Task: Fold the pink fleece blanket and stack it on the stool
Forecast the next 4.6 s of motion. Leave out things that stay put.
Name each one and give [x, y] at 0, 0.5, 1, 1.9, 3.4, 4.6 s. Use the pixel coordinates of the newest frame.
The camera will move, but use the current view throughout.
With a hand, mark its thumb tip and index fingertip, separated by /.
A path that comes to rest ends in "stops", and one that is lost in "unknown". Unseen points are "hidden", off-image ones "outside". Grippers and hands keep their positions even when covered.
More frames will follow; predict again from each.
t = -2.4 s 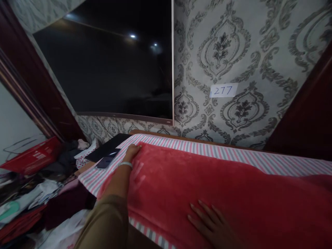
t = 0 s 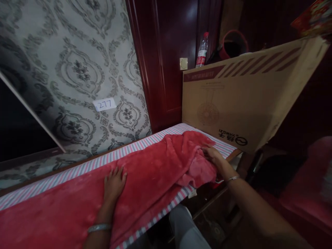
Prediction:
pink fleece blanket: hidden [129, 186] [122, 198] [119, 184] [103, 198] [111, 208]
left hand: [124, 173]/[122, 168] [122, 173]/[123, 169] [125, 177]/[130, 166] [146, 194]/[146, 180] [135, 156]/[136, 157] [145, 185]/[143, 179]

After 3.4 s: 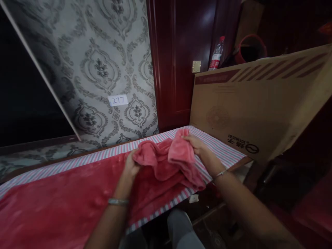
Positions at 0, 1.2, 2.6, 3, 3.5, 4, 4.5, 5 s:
pink fleece blanket: [112, 183] [117, 194] [118, 194] [113, 196] [106, 195] [107, 193] [111, 190] [114, 187]
left hand: [142, 150]/[143, 151] [150, 178]/[148, 173] [148, 179]/[151, 174] [153, 178]/[151, 173] [137, 200]/[140, 190] [138, 202]/[139, 193] [137, 202]/[137, 194] [137, 201]/[136, 194]
right hand: [176, 141]/[178, 142] [153, 173]/[149, 167] [152, 179]/[148, 172] [159, 168]/[155, 167] [183, 154]/[182, 155] [179, 149]/[175, 147] [187, 135]/[183, 135] [185, 131]/[179, 128]

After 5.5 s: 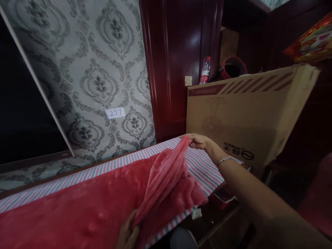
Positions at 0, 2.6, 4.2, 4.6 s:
pink fleece blanket: [114, 204] [151, 188] [148, 159] [153, 181]
right hand: [185, 141]/[180, 138] [209, 122]/[206, 121] [216, 113]/[214, 112] [200, 130]/[199, 127]

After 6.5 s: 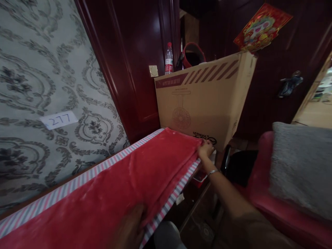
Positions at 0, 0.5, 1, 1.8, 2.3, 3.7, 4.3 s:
pink fleece blanket: [117, 194] [119, 190] [119, 191] [117, 194] [115, 205] [114, 218] [111, 217]
left hand: [140, 224]/[145, 212] [144, 207]/[147, 202] [145, 208]/[150, 202] [147, 215]/[152, 205] [149, 224]/[155, 210] outside outside
right hand: [200, 145]/[202, 140] [194, 147]/[194, 141] [199, 147]/[200, 141] [199, 145]/[200, 139] [202, 151]/[202, 143] [146, 240]/[140, 242] outside/[109, 245]

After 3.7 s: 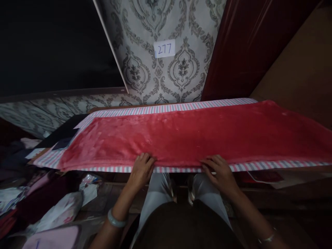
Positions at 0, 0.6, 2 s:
left hand: [152, 164]/[156, 159] [111, 166]/[120, 155] [101, 151]/[94, 144]
right hand: [205, 164]/[198, 162] [177, 156]/[174, 148] [181, 156]/[178, 150]

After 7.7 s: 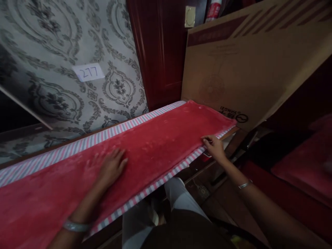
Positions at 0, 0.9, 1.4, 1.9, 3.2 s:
pink fleece blanket: [130, 163] [136, 152] [150, 139] hidden [159, 138]
right hand: [203, 139]/[199, 138] [207, 145]/[200, 139] [216, 123]/[214, 123] unknown

